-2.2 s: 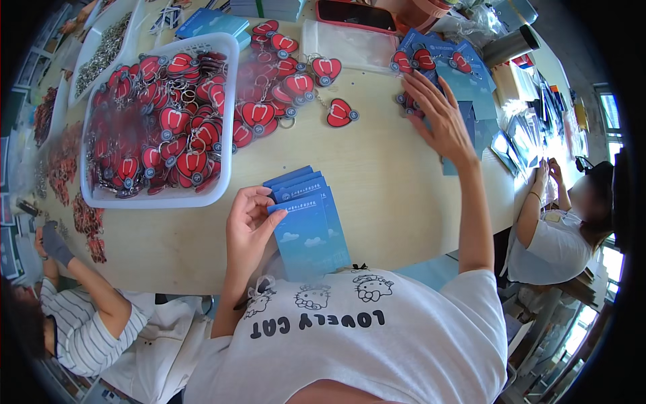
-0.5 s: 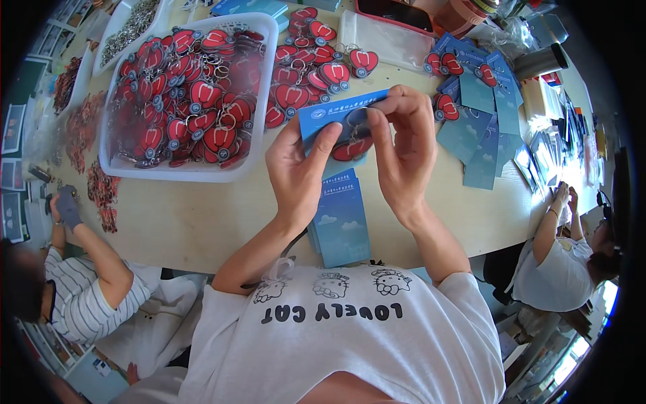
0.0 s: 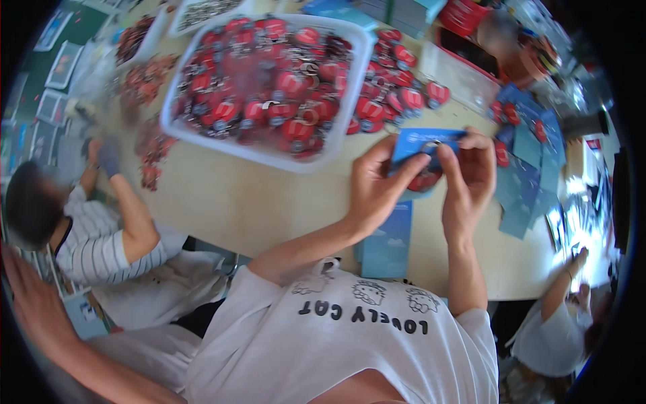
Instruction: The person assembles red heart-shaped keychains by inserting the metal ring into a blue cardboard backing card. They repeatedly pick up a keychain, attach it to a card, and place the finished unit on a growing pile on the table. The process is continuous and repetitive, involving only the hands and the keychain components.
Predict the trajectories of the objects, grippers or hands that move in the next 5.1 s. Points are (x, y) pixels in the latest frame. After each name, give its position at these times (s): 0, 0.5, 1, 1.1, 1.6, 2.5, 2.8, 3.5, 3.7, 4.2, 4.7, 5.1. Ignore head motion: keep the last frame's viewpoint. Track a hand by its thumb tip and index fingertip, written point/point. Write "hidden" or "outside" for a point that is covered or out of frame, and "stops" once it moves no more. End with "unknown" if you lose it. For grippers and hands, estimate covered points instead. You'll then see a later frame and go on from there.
blue backing card: (426, 157) (431, 172) (508, 178) (508, 178) (508, 178) (508, 178) (508, 178) (508, 178) (508, 178) (508, 178) hidden hidden
red heart keychain: (424, 180) (417, 198) (483, 168) (483, 168) (483, 168) (483, 168) (483, 168) (483, 168) (483, 168) (483, 168) hidden hidden
blue backing card: (387, 240) (387, 240) (386, 231) (383, 229) (383, 231) (424, 172) (428, 180) (417, 180) (414, 189) (503, 194) stops
red heart keychain: (436, 94) (436, 94) (436, 94) (435, 94) (440, 116) (413, 206) (429, 211) (415, 211) (410, 219) hidden hidden hidden
blue backing card: hidden hidden hidden hidden hidden (400, 241) (400, 241) (400, 241) (400, 241) (386, 224) stops
red heart keychain: (411, 99) (411, 99) (411, 99) (411, 99) (411, 99) (411, 99) (411, 99) (411, 99) (411, 99) (411, 99) (446, 171) (442, 181)
left hand: (422, 157)/(422, 141) (420, 175)/(410, 127) (374, 209)/(357, 176) (373, 211)/(359, 178) (370, 211)/(357, 184) (418, 177)/(416, 167) (422, 185)/(421, 164) (408, 177)/(409, 160) (412, 185)/(411, 155) (374, 206)/(361, 175) (361, 198)/(349, 175) (359, 206)/(351, 188)
right hand: (440, 147)/(461, 140) (439, 167)/(452, 142) (450, 88)/(453, 81) (434, 79)/(438, 72) (462, 103)/(461, 95) (432, 181)/(439, 177) (442, 174)/(467, 155) (431, 181)/(432, 167) (428, 185)/(434, 164) (489, 135)/(494, 122) (445, 166)/(447, 153) (437, 170)/(447, 166)

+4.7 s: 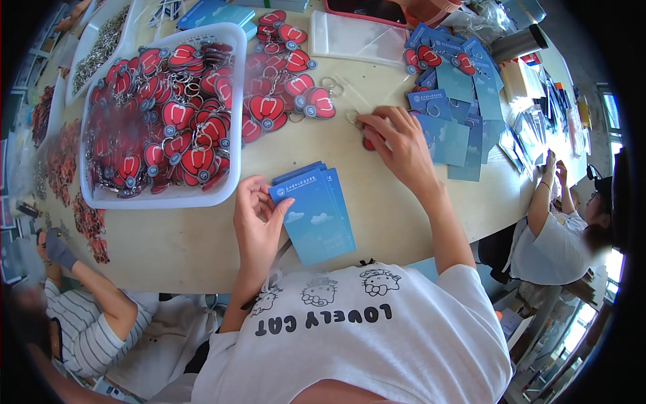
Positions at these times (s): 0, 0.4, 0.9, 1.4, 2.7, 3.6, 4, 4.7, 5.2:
blue backing card: (313, 217) (315, 221) (290, 176) (323, 169) (339, 160) (458, 137) stops
red heart keychain: (370, 139) (370, 151) (387, 163) (367, 178) (343, 185) (416, 125) (434, 109) stops
blue backing card: hidden hidden (325, 240) (325, 240) (325, 240) (312, 217) (318, 216) (316, 219) (298, 194)
red heart keychain: (320, 103) (320, 103) (320, 103) (320, 103) (320, 103) (320, 103) (329, 109) (385, 196) (376, 216)
left hand: (290, 199)/(269, 181) (288, 211)/(273, 196) (264, 155)/(256, 146) (316, 145)/(310, 131) (325, 163)/(323, 147) (305, 208)/(267, 184) (298, 208)/(272, 196) (284, 204)/(271, 194) (272, 187)/(267, 177)
right hand: (368, 133)/(367, 119) (362, 140)/(371, 132) (385, 127)/(390, 129) (367, 132)/(370, 136) (352, 156)/(366, 119) (397, 114)/(402, 96) (361, 131)/(363, 124) (374, 175)/(378, 164) (385, 202)/(389, 193)

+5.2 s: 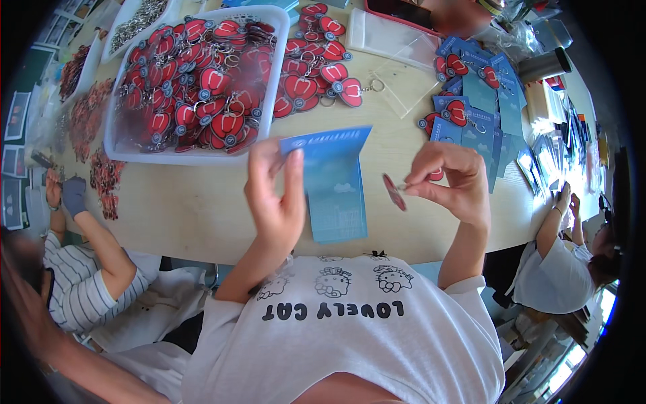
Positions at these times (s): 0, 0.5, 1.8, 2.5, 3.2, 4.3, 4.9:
blue backing card: (325, 157) (364, 139) (477, 151) stops
red heart keychain: (395, 192) (369, 153) hidden (456, 125) stops
blue backing card: (337, 210) (337, 210) (331, 190) (319, 171) (351, 146) (358, 139) (367, 152)
red heart keychain: (349, 92) (349, 92) (349, 92) (352, 90) (361, 169) (358, 164) (366, 180)
clear plastic sleeve: (404, 89) (404, 89) (403, 41) (396, 39) hidden hidden hidden
left hand: (299, 156)/(295, 146) (363, 149)/(361, 137) (321, 191)/(296, 167) (307, 175)/(302, 147) (333, 143)/(328, 127) (331, 146)/(330, 129) (360, 155)/(353, 137)
right hand: (403, 187)/(408, 178) (373, 144)/(396, 132) (402, 62)/(407, 40) (380, 94)/(387, 88) (365, 147)/(375, 133) (370, 155)/(380, 144) (378, 144)/(398, 135)

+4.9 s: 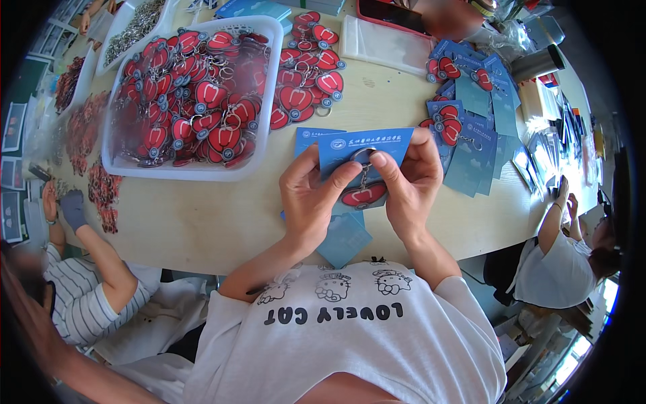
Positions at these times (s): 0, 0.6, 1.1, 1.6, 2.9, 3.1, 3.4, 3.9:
blue backing card: (363, 165) (348, 169) (489, 135) (475, 131) (475, 131) (475, 131) hidden hidden
red heart keychain: (363, 194) (354, 199) (476, 139) (462, 117) (462, 117) (462, 117) hidden hidden
blue backing card: (315, 151) (315, 151) (315, 151) (328, 169) (351, 157) (380, 159) (478, 132) (467, 128)
red heart keychain: (296, 98) (296, 98) (296, 98) (297, 99) (360, 191) (372, 189) (460, 105) (452, 89)
blue backing card: (341, 238) (341, 238) (341, 238) (341, 238) (341, 238) (341, 238) (327, 222) (335, 222)
left hand: (356, 166)/(349, 149) (341, 162)/(328, 131) (290, 199)/(274, 178) (328, 160)/(305, 133) (347, 156)/(336, 128) (359, 177)/(336, 132) (302, 215)/(280, 194) (311, 207)/(313, 196)
right hand: (374, 155)/(393, 145) (359, 158)/(365, 138) (505, 119)/(525, 105) (339, 118)/(338, 110) (362, 151)/(391, 106) (396, 147)/(418, 105) (500, 111)/(515, 92) (312, 66)/(316, 57)

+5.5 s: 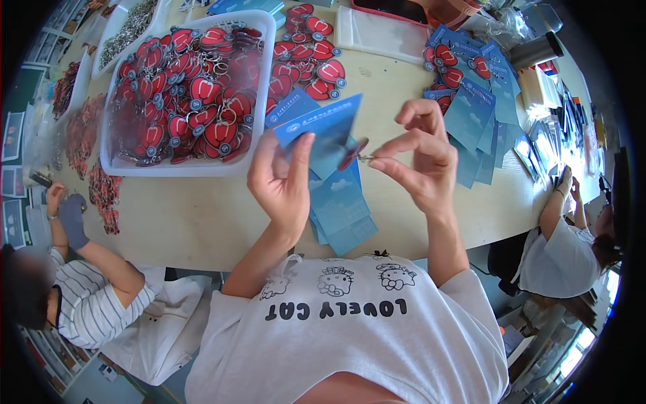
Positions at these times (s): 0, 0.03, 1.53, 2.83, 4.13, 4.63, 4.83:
blue backing card: (321, 136) (328, 137) (358, 165) (477, 117) stops
red heart keychain: (352, 155) (353, 166) (353, 195) (460, 91) stops
blue backing card: (293, 111) (293, 111) (293, 111) (326, 142) (346, 114) (353, 148) (354, 155)
red heart keychain: (330, 72) (330, 72) (330, 72) (380, 112) (382, 161) (357, 179) (351, 183)
left hand: (305, 137)/(298, 127) (314, 140)/(307, 128) (351, 166)/(339, 137) (308, 137)/(292, 112) (318, 133)/(310, 122) (346, 147)/(342, 126) (344, 144)/(347, 127)
right hand: (372, 171)/(382, 151) (365, 170)/(375, 150) (380, 157)/(389, 124) (369, 97)/(367, 92) (409, 163)/(417, 154) (360, 142)/(372, 130) (362, 141)/(387, 111)

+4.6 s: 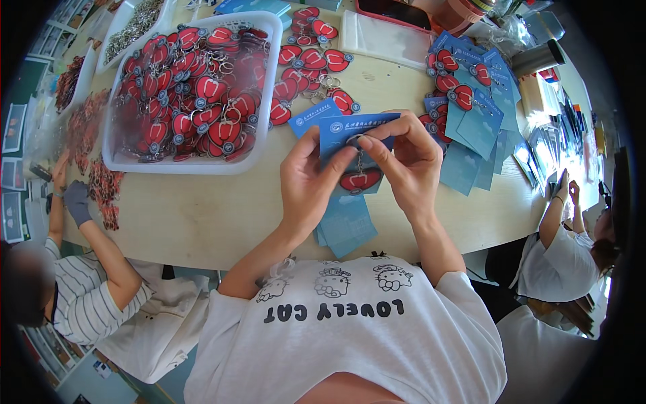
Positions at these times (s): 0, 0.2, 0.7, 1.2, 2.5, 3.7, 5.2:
blue backing card: (355, 149) (356, 156) (354, 167) (487, 125) (487, 125) hidden hidden
red heart keychain: (359, 180) (353, 183) (348, 199) (464, 102) (464, 102) hidden hidden
blue backing card: (313, 121) (313, 121) (313, 121) (331, 145) (349, 153) (473, 122) (473, 122)
red heart keychain: hidden hidden (338, 102) (338, 102) (366, 172) (455, 88) (455, 88)
blue backing card: (346, 220) (346, 220) (346, 220) (346, 220) (346, 220) (328, 202) (345, 175)
red heart keychain: hidden hidden hidden hidden (338, 105) (339, 103) (343, 201)
left hand: (348, 148)/(344, 128) (346, 146)/(349, 130) (351, 152)/(340, 123) (320, 142)/(288, 111) (347, 143)/(346, 131) (314, 177)/(294, 161) (334, 148)/(330, 127)
right hand: (362, 144)/(374, 132) (364, 143)/(389, 114) (363, 151)/(372, 99) (499, 96)/(512, 74) (365, 140)/(374, 134) (336, 85)/(353, 84) (353, 158)/(364, 119)

